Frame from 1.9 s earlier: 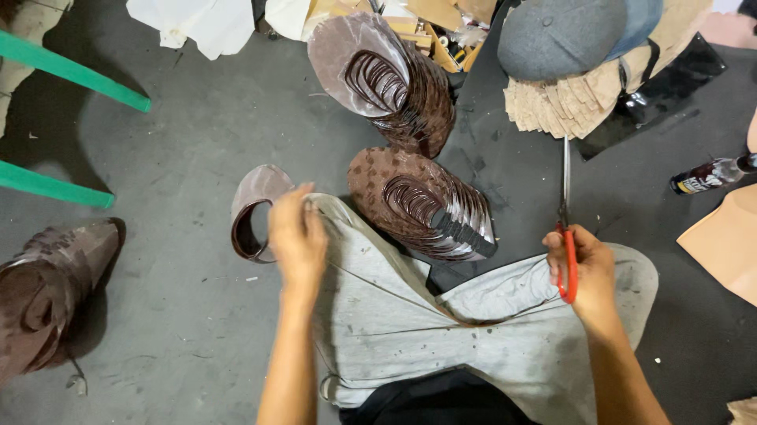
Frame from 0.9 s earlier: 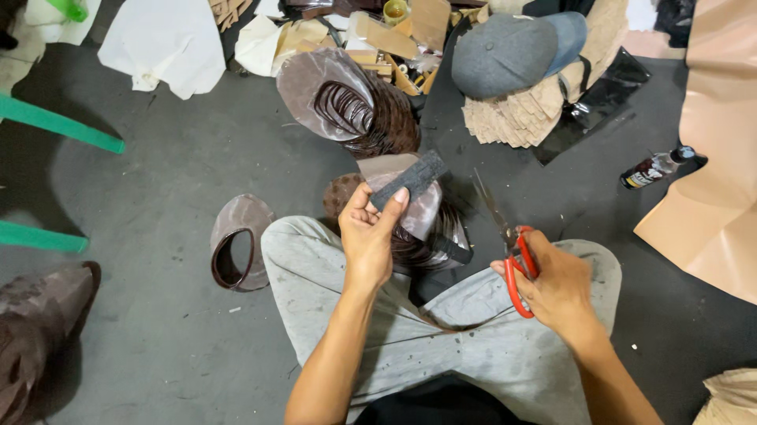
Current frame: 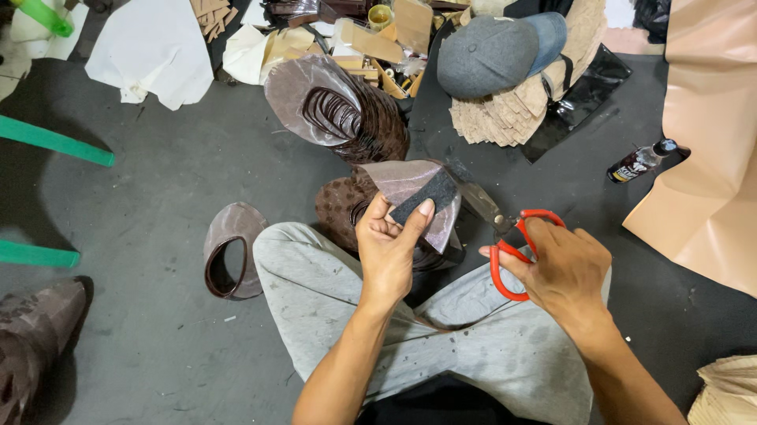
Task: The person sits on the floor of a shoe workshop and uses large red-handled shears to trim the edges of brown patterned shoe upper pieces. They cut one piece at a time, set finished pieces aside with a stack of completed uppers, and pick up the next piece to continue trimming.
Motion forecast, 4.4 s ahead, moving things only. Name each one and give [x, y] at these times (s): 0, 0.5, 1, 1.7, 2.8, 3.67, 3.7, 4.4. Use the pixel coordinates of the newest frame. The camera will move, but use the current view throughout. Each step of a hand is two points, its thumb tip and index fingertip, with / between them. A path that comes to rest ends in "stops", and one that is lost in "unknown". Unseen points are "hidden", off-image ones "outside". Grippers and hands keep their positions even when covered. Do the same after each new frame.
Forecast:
red-handled shears: [506, 227] [532, 226] [553, 219] [546, 220] [537, 212] [541, 166] [547, 166] [543, 172]
brown patterned shoe upper: [414, 198] [418, 189] [443, 180] [447, 182] [465, 191] [481, 241] [480, 234] [463, 228]
left hand: [428, 207]/[419, 185] [431, 207]/[424, 178] [447, 200]/[446, 173] [457, 196]/[457, 166] [479, 208]/[477, 192] [485, 235]/[483, 210] [486, 231]/[481, 208] [476, 211]/[472, 197]
right hand: [485, 256]/[532, 239] [512, 253]/[544, 229] [543, 258]/[582, 215] [544, 258]/[585, 225] [532, 248]/[567, 222] [520, 215]/[525, 190] [522, 208]/[530, 183] [497, 204]/[525, 180]

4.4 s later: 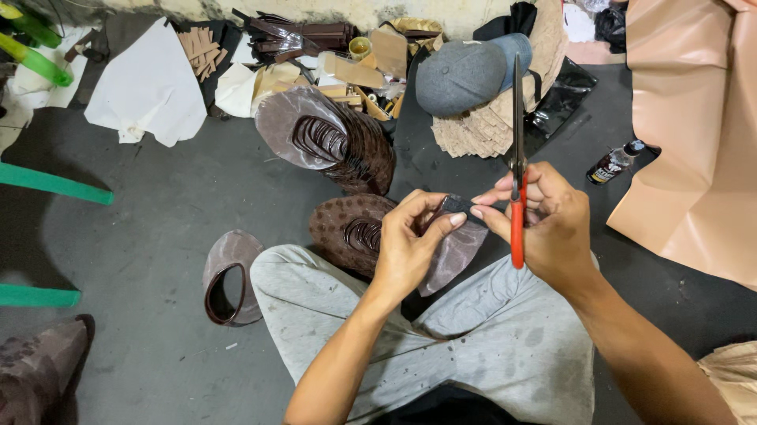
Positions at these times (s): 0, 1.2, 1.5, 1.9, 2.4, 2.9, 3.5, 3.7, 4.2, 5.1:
red-handled shears: [518, 177] [533, 213] [532, 212] [529, 209] [536, 199] [535, 174] [527, 174] [528, 175] [566, 188] [569, 203]
brown patterned shoe upper: [450, 236] [420, 219] [420, 221] [432, 223] [450, 223] [471, 209] [459, 198] [461, 198] [232, 209] [235, 278]
left hand: [461, 220]/[456, 206] [417, 188]/[419, 181] [421, 190]/[423, 182] [433, 193]/[434, 186] [448, 198]/[451, 179] [453, 203]/[450, 184] [440, 212]/[447, 193] [452, 221]/[452, 198] [201, 219]/[206, 212] [227, 330]/[226, 319]
right hand: [480, 211]/[502, 186] [526, 257]/[559, 208] [529, 254]/[561, 209] [524, 252]/[563, 211] [527, 215]/[548, 215] [493, 215]/[505, 198] [488, 214]/[497, 194] [489, 216]/[497, 197] [530, 216]/[535, 204] [536, 227]/[544, 221]

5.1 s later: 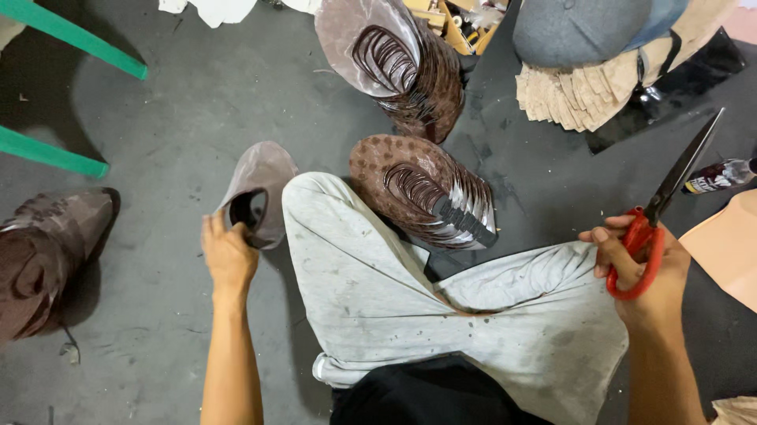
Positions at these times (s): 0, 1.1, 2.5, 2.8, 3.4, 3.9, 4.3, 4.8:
red-handled shears: [653, 213] [543, 231] [571, 219] [580, 222] [623, 218] [616, 206] [611, 204] [606, 195]
brown patterned shoe upper: [408, 185] [403, 176] [487, 182] [495, 178] [510, 153] [516, 159] [513, 158] [519, 161]
left hand: [243, 239]/[245, 228] [426, 183]/[412, 187] [507, 170]/[496, 140] [509, 178]/[494, 139] [509, 156]/[514, 129] [519, 163]/[532, 129] [517, 160]/[528, 130] [523, 163]/[534, 133]
right hand: [600, 228]/[612, 224] [510, 249]/[515, 239] [539, 246]/[598, 247] [556, 245]/[597, 236] [601, 252]/[649, 221] [595, 253]/[658, 220] [586, 249]/[659, 228] [584, 240]/[648, 218]

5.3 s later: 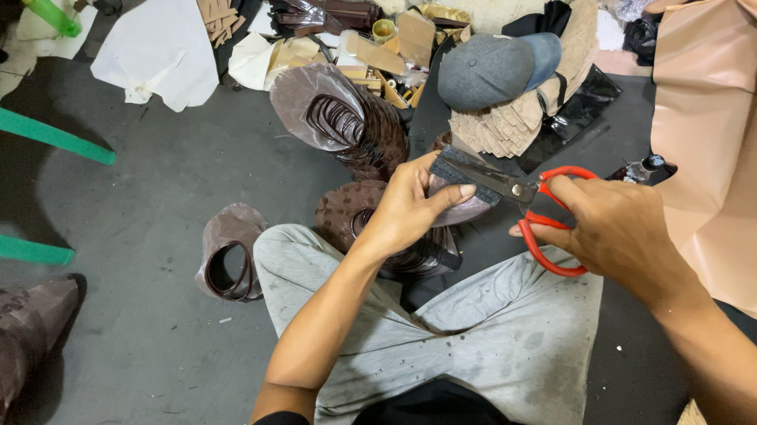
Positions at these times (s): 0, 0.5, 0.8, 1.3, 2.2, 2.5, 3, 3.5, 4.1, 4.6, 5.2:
red-handled shears: [529, 195] [552, 164] [548, 141] [509, 173] [524, 172] [537, 194] [525, 197] [524, 196] [518, 193] [515, 191] [518, 179]
brown patterned shoe upper: [461, 183] [461, 169] [469, 199] [458, 222] [460, 212] [416, 193] [424, 188] [426, 183] [430, 183] [435, 186] [445, 183]
left hand: [471, 191]/[475, 171] [471, 187]/[469, 165] [440, 190]/[417, 170] [477, 235]/[461, 217] [461, 222]/[457, 196] [405, 184]/[401, 155] [413, 172]/[411, 130] [418, 171]/[382, 108] [425, 175]/[382, 108] [432, 181]/[383, 110] [435, 178]/[380, 111]
right hand: [523, 236]/[563, 201] [528, 194]/[529, 189] [512, 195]/[519, 170] [491, 214]/[495, 193] [485, 207]/[507, 187] [519, 229]/[543, 190] [516, 236]/[550, 182] [521, 240]/[553, 197] [517, 235]/[549, 187] [514, 233]/[544, 186] [510, 217]/[535, 185]

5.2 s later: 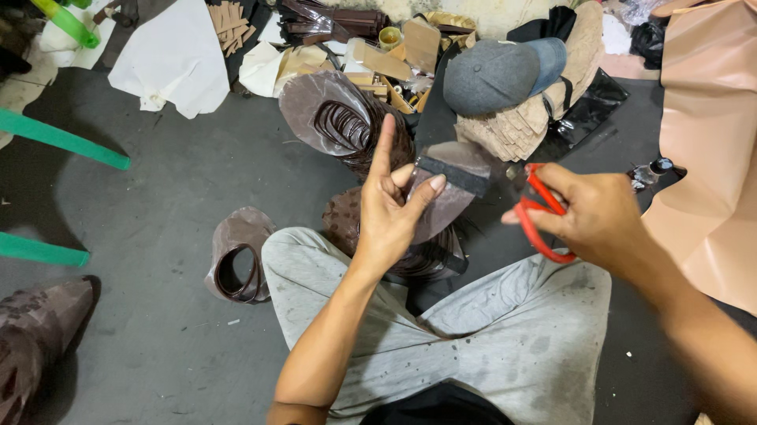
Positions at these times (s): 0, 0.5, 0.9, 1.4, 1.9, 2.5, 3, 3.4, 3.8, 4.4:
red-handled shears: [523, 183] [529, 140] [487, 164] [557, 167] [592, 157] [588, 166] [572, 167] [580, 165] [604, 137] [567, 155]
brown patterned shoe upper: [450, 187] [464, 180] [512, 201] [440, 181] [451, 182] [449, 169] [442, 160] [438, 165] [438, 158] [128, 294]
left hand: [439, 182]/[385, 116] [436, 210]/[395, 170] [417, 181]/[407, 170] [356, 173]/[354, 156] [366, 167]/[380, 188] [349, 173]/[357, 163] [347, 177]/[352, 167] [339, 176]/[350, 160] [330, 172]/[338, 154] [206, 311]/[164, 286]
right hand: [514, 221]/[540, 188] [478, 185]/[502, 163] [457, 207]/[466, 185] [493, 196]/[527, 179] [526, 179]/[553, 168] [557, 164]/[560, 162] [550, 160]/[544, 163] [550, 165]/[555, 163] [547, 162]/[562, 151] [522, 179]/[538, 165]

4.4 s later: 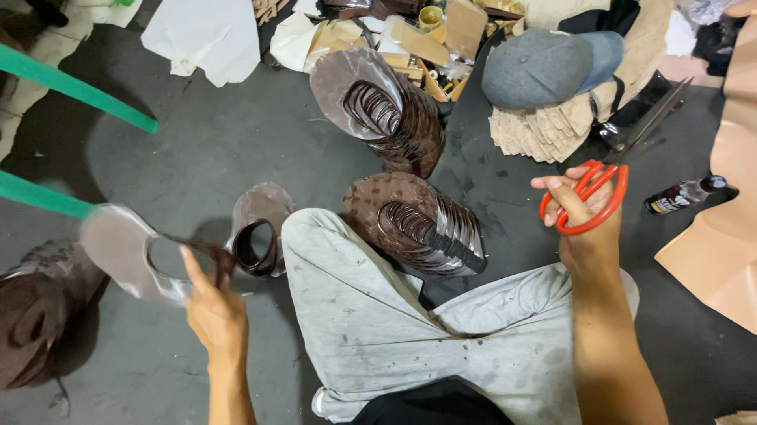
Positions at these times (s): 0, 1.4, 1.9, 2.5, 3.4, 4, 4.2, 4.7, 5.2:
red-handled shears: [609, 163] [563, 185] [602, 182] [658, 179] [656, 181] [663, 183] [667, 192] [610, 194] [609, 197]
brown patterned shoe upper: [148, 257] [221, 316] [221, 316] [221, 316] [221, 316] [221, 316] [221, 316] hidden hidden
brown patterned shoe upper: [400, 216] [434, 217] [468, 196] [482, 177] [496, 192] [467, 197] [284, 178] [217, 314] [222, 319]
left hand: [221, 281]/[182, 253] [355, 251]/[377, 212] [387, 210]/[416, 180] [380, 170]/[386, 141] [407, 197]/[435, 187] [366, 194]/[380, 151] [249, 211]/[225, 175] [262, 323]/[245, 314] [253, 244]/[222, 254]
right hand: [557, 183]/[576, 170] [550, 180]/[525, 187] [547, 211]/[557, 188] [574, 197]/[616, 182] [613, 185]/[613, 176] [589, 188]/[608, 165] [588, 197]/[603, 175] [555, 202]/[568, 184] [552, 205]/[564, 190]

